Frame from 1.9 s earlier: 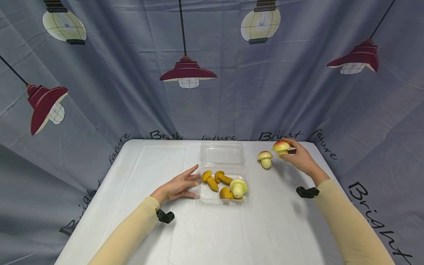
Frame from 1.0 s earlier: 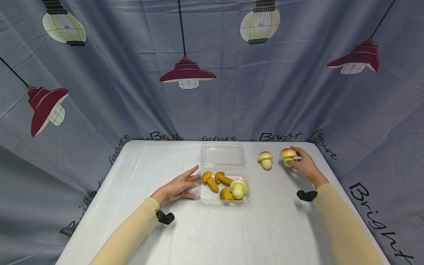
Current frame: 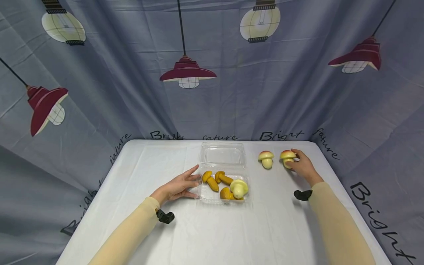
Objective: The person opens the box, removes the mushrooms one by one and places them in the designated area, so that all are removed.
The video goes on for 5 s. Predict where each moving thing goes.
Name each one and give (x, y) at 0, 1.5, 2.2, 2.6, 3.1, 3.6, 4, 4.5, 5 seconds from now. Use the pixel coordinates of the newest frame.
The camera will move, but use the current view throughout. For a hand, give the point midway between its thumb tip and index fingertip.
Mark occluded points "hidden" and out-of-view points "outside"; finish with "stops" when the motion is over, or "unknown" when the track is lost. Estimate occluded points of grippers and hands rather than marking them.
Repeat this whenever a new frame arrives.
right hand: (295, 156) (294, 156) (294, 155) (294, 155) (294, 156) (294, 157) (297, 156) (297, 150) (287, 149)

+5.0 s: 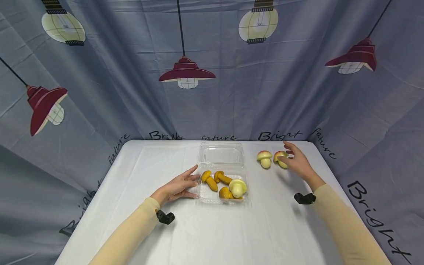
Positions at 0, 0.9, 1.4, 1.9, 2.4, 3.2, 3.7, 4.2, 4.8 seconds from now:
cream mushroom with red cap: (238, 188) (238, 188) (238, 188) (238, 188) (237, 188) (237, 187) (234, 186) (230, 184) (230, 184)
right hand: (286, 148) (259, 159) (246, 171) (240, 180) (237, 185) (237, 188) (235, 187) (232, 183) (232, 184)

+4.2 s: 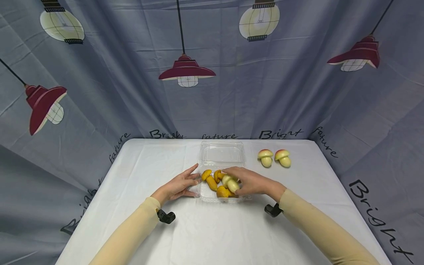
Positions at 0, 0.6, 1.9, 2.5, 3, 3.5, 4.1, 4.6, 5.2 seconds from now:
cream mushroom with red cap: (231, 183) (231, 183) (232, 182) (232, 181) (233, 170) (244, 162) (269, 153) (290, 149) (301, 153)
right hand: (233, 182) (233, 183) (234, 181) (234, 182) (237, 170) (247, 162) (274, 152) (296, 147) (308, 152)

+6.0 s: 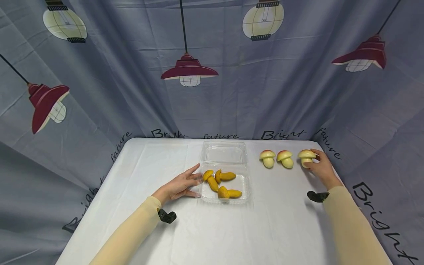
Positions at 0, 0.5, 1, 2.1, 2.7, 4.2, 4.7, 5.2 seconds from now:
right hand: (314, 157) (314, 157) (314, 157) (313, 157) (314, 158) (318, 147) (307, 142) (285, 142)

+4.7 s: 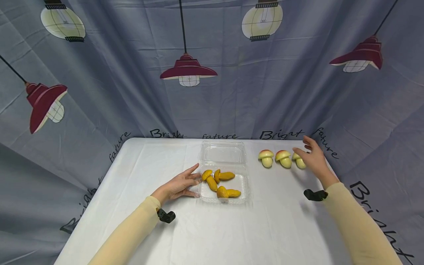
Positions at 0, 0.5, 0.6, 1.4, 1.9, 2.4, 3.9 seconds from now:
right hand: (305, 141) (283, 142) (278, 143) (253, 155) (242, 166) (234, 180) (226, 193)

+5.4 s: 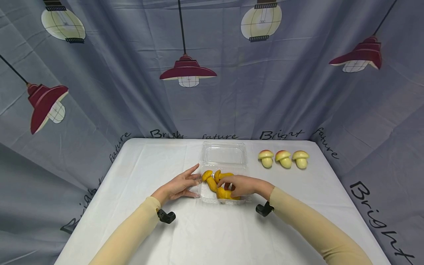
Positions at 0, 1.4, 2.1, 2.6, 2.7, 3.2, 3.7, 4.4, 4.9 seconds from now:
orange-yellow mushroom: (227, 194) (238, 170) (257, 167) (263, 169) (264, 170) (266, 175) (268, 179) stops
right hand: (228, 193) (243, 167) (262, 163) (269, 166) (270, 167) (273, 172) (275, 176) (276, 180) (276, 180)

